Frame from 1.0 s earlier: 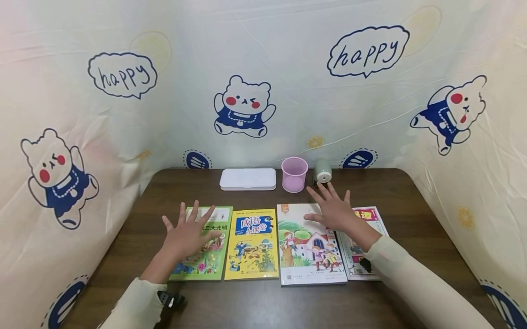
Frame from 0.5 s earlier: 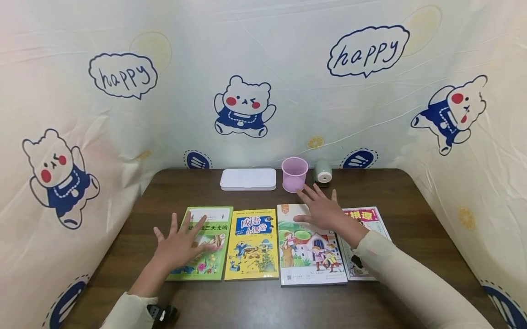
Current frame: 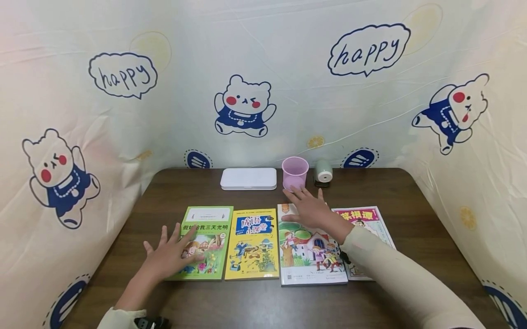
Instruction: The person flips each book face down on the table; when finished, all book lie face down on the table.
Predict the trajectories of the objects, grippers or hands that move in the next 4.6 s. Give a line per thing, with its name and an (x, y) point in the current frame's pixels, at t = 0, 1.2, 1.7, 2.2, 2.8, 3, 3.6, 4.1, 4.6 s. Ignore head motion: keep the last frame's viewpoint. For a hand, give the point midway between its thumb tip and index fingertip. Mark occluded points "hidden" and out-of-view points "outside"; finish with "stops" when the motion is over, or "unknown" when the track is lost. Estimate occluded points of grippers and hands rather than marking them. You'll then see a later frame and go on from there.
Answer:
right hand: (275, 204) (240, 208) (226, 211) (219, 213) stops

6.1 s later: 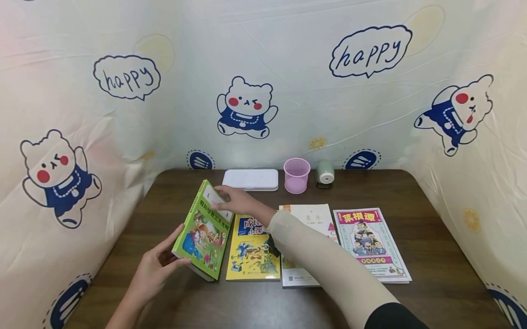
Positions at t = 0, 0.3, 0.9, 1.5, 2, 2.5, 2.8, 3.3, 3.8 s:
green book: (204, 230) (207, 231) (202, 230) (199, 226) (200, 230) (199, 234) (199, 235) (199, 239) (198, 240)
left hand: (179, 241) (182, 242) (182, 243) (185, 254) (194, 254) (195, 257) (196, 257) (199, 262) (200, 264)
right hand: (204, 196) (201, 187) (197, 183) (199, 191) (207, 195) (212, 202) (215, 205) (217, 211) (217, 213)

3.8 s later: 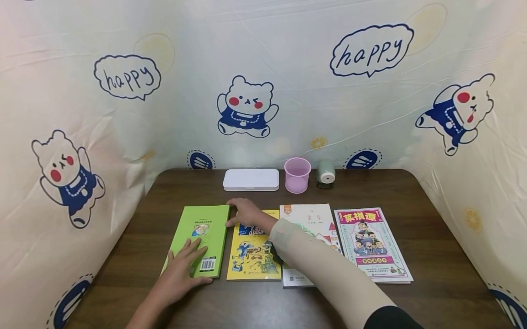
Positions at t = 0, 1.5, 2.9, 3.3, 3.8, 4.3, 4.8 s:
right hand: (218, 213) (223, 214) (250, 216) (260, 218) stops

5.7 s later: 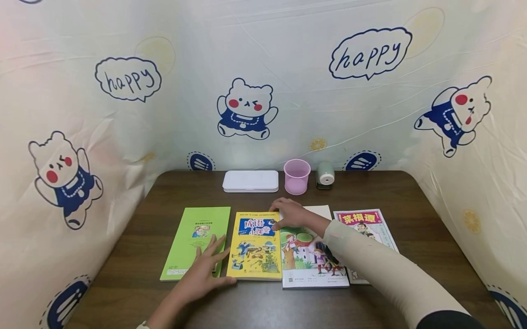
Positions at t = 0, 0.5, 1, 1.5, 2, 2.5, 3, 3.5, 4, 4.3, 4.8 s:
yellow book: (255, 244) (256, 243) (257, 241) (257, 240) (258, 237) (258, 237) (256, 237) (251, 237) (243, 238) (238, 240) (245, 240)
left hand: (227, 264) (229, 258) (230, 252) (232, 249) (233, 245) (234, 246) (234, 246) (234, 247) (233, 250) (233, 253) (242, 253)
right hand: (262, 220) (263, 221) (263, 221) (263, 221) (263, 220) (259, 217) (248, 208) (239, 200) (237, 199) (236, 201) (241, 202)

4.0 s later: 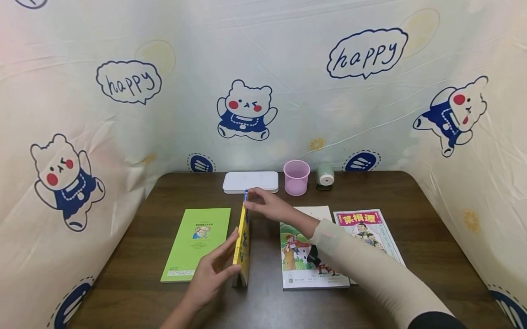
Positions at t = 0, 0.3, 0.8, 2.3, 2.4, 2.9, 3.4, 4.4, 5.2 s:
yellow book: (243, 238) (238, 239) (245, 239) (251, 244) stops
left hand: (232, 249) (232, 252) (241, 252) (248, 269) stops
right hand: (237, 199) (236, 201) (240, 202) (257, 214) (258, 215) (261, 219) (260, 219) (261, 220) (272, 216)

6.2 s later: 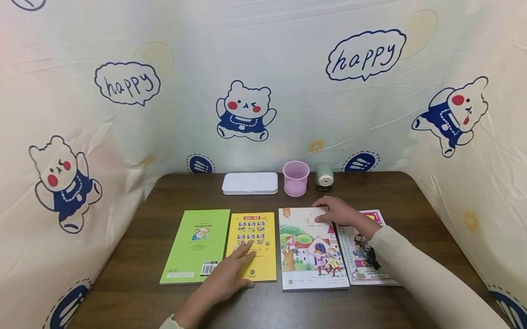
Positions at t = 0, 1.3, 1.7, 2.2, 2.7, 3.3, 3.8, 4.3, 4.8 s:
white book with cottage illustration: (310, 247) (310, 247) (310, 247) (310, 247) (310, 247) (310, 241) (311, 240) (313, 238) (310, 236)
left hand: (248, 269) (252, 261) (269, 257) (280, 262) (281, 265) (280, 262) (282, 254) (285, 248) (285, 244)

